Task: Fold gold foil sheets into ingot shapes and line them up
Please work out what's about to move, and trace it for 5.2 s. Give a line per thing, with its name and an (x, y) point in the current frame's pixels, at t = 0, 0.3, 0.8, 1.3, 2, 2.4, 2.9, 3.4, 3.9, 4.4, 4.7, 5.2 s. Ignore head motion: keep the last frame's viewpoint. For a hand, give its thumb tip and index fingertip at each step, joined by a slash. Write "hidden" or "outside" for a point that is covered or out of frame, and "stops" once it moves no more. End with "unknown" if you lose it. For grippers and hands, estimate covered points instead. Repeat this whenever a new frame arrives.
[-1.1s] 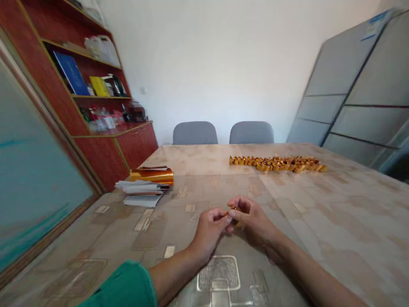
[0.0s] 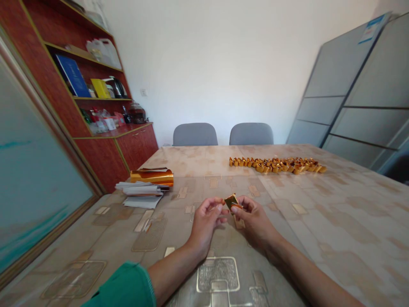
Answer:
small folded gold foil ingot: (231, 202) (233, 205) (234, 207) (233, 212) (237, 222) (237, 221) (236, 219) (235, 218) (233, 217) (234, 220) (235, 224) (234, 229)
left hand: (226, 204)/(223, 203) (230, 208)/(227, 210) (233, 210)/(228, 212) (232, 208)/(226, 212) (236, 218)/(231, 220) (236, 218)/(232, 219) (233, 217)/(231, 217) (232, 216)/(226, 218) (234, 217)/(228, 213) (231, 218)/(230, 215) (233, 220)/(231, 218) (234, 224)/(229, 222)
right hand: (230, 209)/(236, 209) (231, 210)/(235, 210) (228, 211)/(234, 212) (237, 206)/(230, 209) (239, 214)/(237, 220) (240, 214)/(237, 222) (240, 213)/(235, 217) (238, 212)/(236, 221) (236, 210)/(236, 218) (237, 222)/(238, 219) (237, 225)/(236, 222) (234, 226)/(234, 222)

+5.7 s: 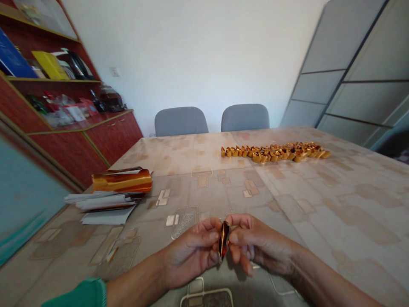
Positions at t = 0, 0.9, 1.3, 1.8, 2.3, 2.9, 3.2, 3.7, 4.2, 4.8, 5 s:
small folded gold foil ingot: (224, 240) (227, 239) (227, 239) (224, 243) (225, 244) (225, 245) (223, 246) (225, 221) (225, 218) (230, 235) (231, 236)
left hand: (219, 238)/(220, 230) (220, 235)/(223, 230) (220, 235)/(221, 224) (230, 240)/(222, 234) (233, 243)/(222, 235) (231, 246)/(222, 237) (230, 248)/(222, 238) (216, 214)/(220, 219) (219, 223)/(214, 214) (225, 231)/(225, 225) (227, 232)/(226, 224)
right hand: (227, 238)/(224, 233) (230, 241)/(226, 238) (232, 243)/(229, 245) (230, 248)/(226, 247) (232, 251)/(227, 248) (229, 252)/(226, 249) (228, 253)/(225, 250) (227, 227)/(227, 226) (222, 233)/(221, 229) (225, 230)/(230, 227) (226, 231)/(230, 225)

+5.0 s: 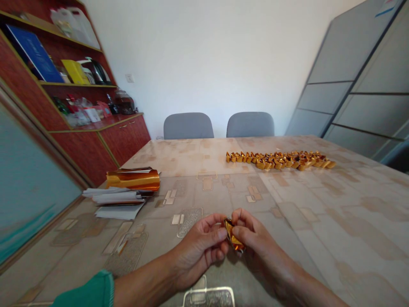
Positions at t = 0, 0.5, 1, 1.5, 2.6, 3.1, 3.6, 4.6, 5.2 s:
small folded gold foil ingot: (234, 236) (234, 236) (234, 235) (233, 233) (225, 218) (229, 219) (260, 176) (254, 164) (254, 166)
left hand: (230, 231)/(230, 226) (231, 232)/(231, 226) (231, 231)/(230, 226) (231, 231)/(230, 223) (222, 219)/(219, 212) (224, 217)/(220, 212) (224, 229)/(222, 219) (224, 228)/(222, 217) (154, 172)/(158, 171)
right hand: (229, 231)/(234, 226) (228, 229)/(230, 225) (227, 227)/(228, 225) (225, 228)/(227, 223) (221, 228)/(224, 225) (223, 225)/(225, 226) (260, 180)/(259, 179) (254, 165)/(256, 165) (241, 188)/(247, 196)

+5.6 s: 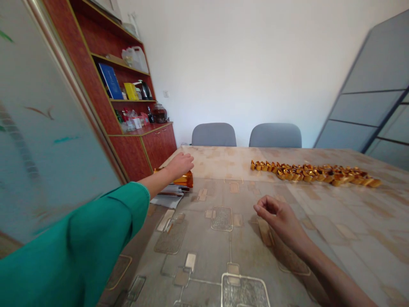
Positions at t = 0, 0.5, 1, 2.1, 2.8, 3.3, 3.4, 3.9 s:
gold foil sheet with white back: (181, 177) (187, 177) (202, 177) (273, 276) (271, 258) (270, 255) stops
left hand: (193, 170)/(195, 164) (186, 167)/(187, 171) (200, 162)/(200, 166) (253, 280)/(258, 282) (247, 256)/(252, 240) (249, 254)/(252, 245) (248, 253)/(250, 243) (247, 253)/(248, 247)
right hand: (254, 204)/(260, 214) (252, 205)/(259, 216) (246, 212)/(248, 189) (317, 304)/(300, 295) (288, 256)/(297, 266) (286, 252)/(293, 262) (286, 251)/(289, 256) (284, 250)/(290, 257)

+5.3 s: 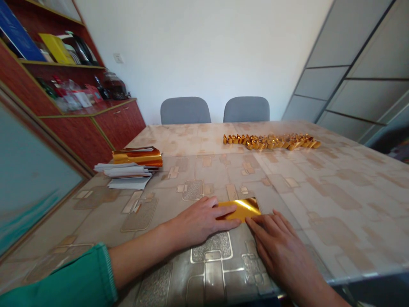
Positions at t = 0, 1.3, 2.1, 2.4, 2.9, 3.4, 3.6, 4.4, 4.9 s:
gold foil sheet with white back: (235, 211) (228, 212) (233, 209) (229, 211) (233, 219) stops
left hand: (226, 224)/(243, 223) (214, 234)/(223, 228) (218, 218)/(213, 222) (216, 222)/(211, 226) (213, 232)/(217, 226) (214, 222)/(214, 215) (214, 216)/(214, 213) (214, 212)/(214, 215) (219, 238)/(223, 233)
right hand: (261, 236)/(245, 223) (241, 226)/(236, 230) (222, 220)/(221, 225) (245, 221)/(242, 227) (221, 232)/(220, 239) (230, 225)/(231, 236) (230, 226)/(231, 236) (232, 225)/(232, 232) (230, 226)/(231, 231)

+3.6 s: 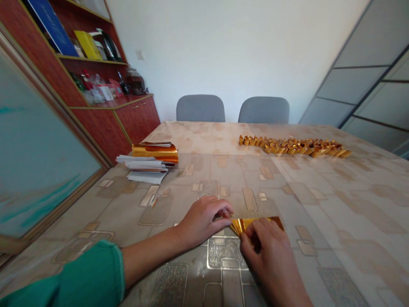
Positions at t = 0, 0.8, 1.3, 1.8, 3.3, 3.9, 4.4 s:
gold foil sheet with white back: (251, 225) (251, 225) (249, 225) (248, 225) (241, 221) (244, 232) (243, 220)
left hand: (230, 220)/(231, 217) (231, 216)/(230, 219) (237, 245)/(240, 239) (233, 252)/(240, 242) (229, 235)/(235, 228) (232, 221)/(234, 218) (248, 249)/(244, 239)
right hand: (248, 233)/(248, 244) (249, 232)/(249, 240) (247, 233)/(248, 239) (251, 236)/(248, 233) (247, 235)/(238, 225) (250, 226)/(242, 216) (249, 228)/(239, 227)

